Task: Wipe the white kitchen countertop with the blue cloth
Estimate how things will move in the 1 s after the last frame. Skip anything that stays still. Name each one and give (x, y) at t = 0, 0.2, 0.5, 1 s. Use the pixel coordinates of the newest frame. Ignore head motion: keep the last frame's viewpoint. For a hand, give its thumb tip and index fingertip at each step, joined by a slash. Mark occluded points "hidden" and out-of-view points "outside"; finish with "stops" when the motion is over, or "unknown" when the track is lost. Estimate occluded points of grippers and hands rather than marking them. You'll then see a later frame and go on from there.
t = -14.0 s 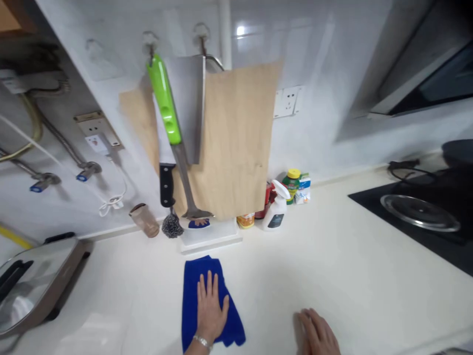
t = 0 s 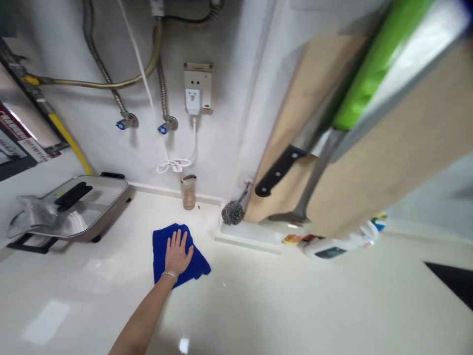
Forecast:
blue cloth: (178, 255) (202, 281) (236, 343) outside
left hand: (191, 246)/(186, 233) (217, 272)/(212, 253) (252, 332)/(251, 302) (196, 350)/(200, 318)

